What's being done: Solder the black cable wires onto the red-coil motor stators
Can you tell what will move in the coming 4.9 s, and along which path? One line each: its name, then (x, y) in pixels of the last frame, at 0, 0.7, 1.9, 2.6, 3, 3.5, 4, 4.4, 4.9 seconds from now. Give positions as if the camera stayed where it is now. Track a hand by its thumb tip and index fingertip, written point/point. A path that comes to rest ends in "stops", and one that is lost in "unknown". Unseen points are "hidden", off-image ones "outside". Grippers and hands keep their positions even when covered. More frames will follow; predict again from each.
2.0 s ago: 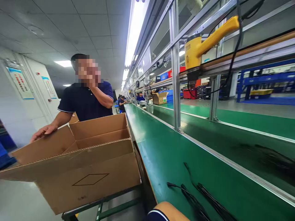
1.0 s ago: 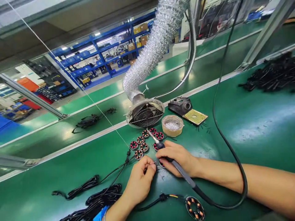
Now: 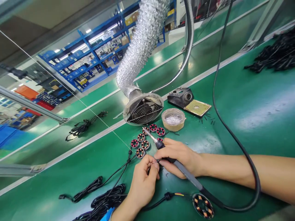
soldering iron: (179, 166) (179, 169) (178, 161) (209, 160) (209, 162) (211, 161) (193, 158) (181, 168) (179, 169)
bundled black cable: (109, 195) (110, 195) (110, 195) (108, 199) stops
left hand: (158, 160)/(158, 169) (158, 162)/(158, 171) (159, 158)/(154, 167) (159, 158)/(156, 168) (160, 158)/(156, 169) (160, 157)/(156, 169) (159, 156)/(157, 170) (160, 162)/(159, 176) (162, 160)/(160, 175)
right hand: (162, 157)/(156, 160) (165, 158)/(157, 162) (165, 153)/(156, 153) (185, 163)/(176, 165) (183, 165)/(175, 166) (187, 164)/(178, 163) (174, 156)/(163, 151) (166, 159)/(159, 165) (166, 163)/(157, 167)

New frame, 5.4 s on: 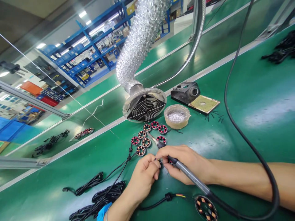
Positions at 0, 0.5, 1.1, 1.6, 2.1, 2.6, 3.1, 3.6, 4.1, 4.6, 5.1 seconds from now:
soldering iron: (181, 166) (185, 163) (221, 168) (221, 170) (224, 171) (196, 168) (180, 166) (179, 161) (178, 169) (176, 174) (173, 168)
red-coil motor stator: (170, 160) (167, 159) (168, 158) (168, 158) (168, 158) (168, 158) (164, 159) (166, 162) stops
bundled black cable: (109, 192) (110, 191) (110, 190) (110, 189) (111, 188) (106, 192) (104, 193) (104, 196) (103, 197) (107, 195) (109, 193)
bundled black cable: (92, 209) (92, 209) (92, 209) (92, 209) (92, 209) (92, 209) (92, 209) (92, 209) (92, 209) (92, 209) (102, 209)
left hand: (165, 157)/(157, 166) (165, 156)/(159, 165) (164, 157)/(159, 166) (165, 157)/(160, 166) (164, 157)/(159, 166) (162, 158)/(159, 167) (156, 160)/(155, 166) (158, 162)/(159, 169) (160, 171)/(164, 170) (169, 187)/(169, 170) (83, 219)/(88, 207)
right hand: (169, 161)/(158, 159) (170, 156)/(160, 154) (194, 171)/(182, 171) (193, 172)/(182, 173) (194, 169)/(183, 171) unknown

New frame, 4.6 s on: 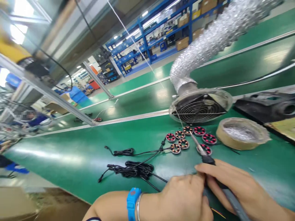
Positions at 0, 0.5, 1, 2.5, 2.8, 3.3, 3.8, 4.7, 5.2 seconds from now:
soldering iron: (224, 187) (219, 180) (245, 188) hidden (141, 84) (206, 163) (224, 190) (222, 195) (216, 195)
red-coil motor stator: (206, 171) (206, 171) (209, 179) hidden hidden (148, 100) stops
copper-coil motor stator: outside outside outside hidden hidden (147, 102) stops
bundled black cable: (139, 166) (136, 167) (136, 167) hidden (124, 96) (129, 100) stops
bundled black cable: (130, 173) (131, 174) (131, 172) hidden (122, 103) (123, 108) stops
bundled black cable: (124, 152) (124, 152) (124, 152) (129, 145) stops
copper-coil motor stator: (176, 149) (176, 149) (176, 149) (176, 149) (176, 149) (176, 149) (194, 165) (202, 186) (202, 188)
copper-coil motor stator: (183, 144) (183, 144) (183, 144) (183, 144) (183, 144) (183, 144) (176, 154) (180, 155) (180, 155)
left hand: (203, 195)/(205, 180) (118, 172)/(121, 167) (130, 178)/(135, 162) (112, 129)/(114, 133) (105, 131)/(108, 136) (143, 148)/(149, 154) (169, 151)/(173, 149) (194, 191)/(201, 186) (197, 185)/(198, 193)
right hand: (207, 172)/(194, 168) (204, 173)/(193, 165) (219, 192)/(209, 167) unknown

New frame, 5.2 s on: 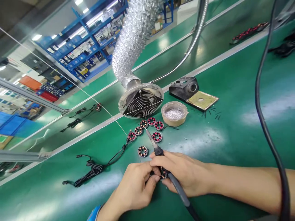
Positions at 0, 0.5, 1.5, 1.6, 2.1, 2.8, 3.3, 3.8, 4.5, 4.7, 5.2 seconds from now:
soldering iron: (170, 175) (170, 174) (165, 175) (165, 175) (165, 176) (165, 178) (167, 174) (168, 174) (170, 174) stops
copper-coil motor stator: (164, 173) (162, 172) (158, 172) (158, 173) (157, 173) (159, 179) (160, 173) (162, 173) (162, 171) stops
left hand: (157, 174)/(159, 181) (154, 173)/(154, 182) (156, 179)/(162, 179) (156, 178)/(162, 181) (150, 172)/(153, 175) (155, 181)/(158, 190) (149, 171)/(145, 177) (154, 158)/(150, 170) (160, 169)/(150, 178) (163, 176)/(155, 183) (163, 182)/(157, 186)
right hand: (167, 175)/(152, 168) (167, 174)/(154, 168) (157, 178)/(145, 161) (157, 178)/(145, 161) (159, 178)/(144, 161) (160, 180)/(146, 166) (165, 176)/(146, 161) (168, 176)/(146, 158) (168, 174)/(146, 157) stops

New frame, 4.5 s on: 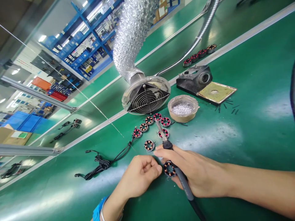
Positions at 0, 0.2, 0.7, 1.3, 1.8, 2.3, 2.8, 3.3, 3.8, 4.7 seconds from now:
soldering iron: (178, 172) (179, 172) (180, 173) (179, 159) (180, 158) (186, 158) (194, 176) (191, 163) (188, 166) (188, 161)
bundled black cable: (102, 161) (102, 161) (102, 161) (102, 161) (101, 161) (106, 166) (111, 173) (114, 172) stops
copper-coil motor stator: (170, 168) (170, 168) (170, 168) (173, 153) (173, 153) (175, 154) (167, 175) hidden hidden (169, 157)
left hand: (167, 167)/(157, 175) (171, 174)/(162, 181) (171, 180)/(165, 184) (119, 147)/(119, 150) (128, 148)/(125, 151) (133, 183)/(123, 185) (160, 167)/(166, 178) (167, 161)/(169, 175) (163, 157)/(166, 166) (166, 160)/(166, 167)
right hand: (176, 172)/(153, 155) (176, 171)/(153, 154) (177, 170)/(155, 155) (181, 156)/(159, 142) (179, 156)/(158, 142) (175, 159)/(161, 140) (174, 167)/(165, 168) (173, 162)/(162, 150) (171, 159)/(162, 156) (170, 153)/(161, 154)

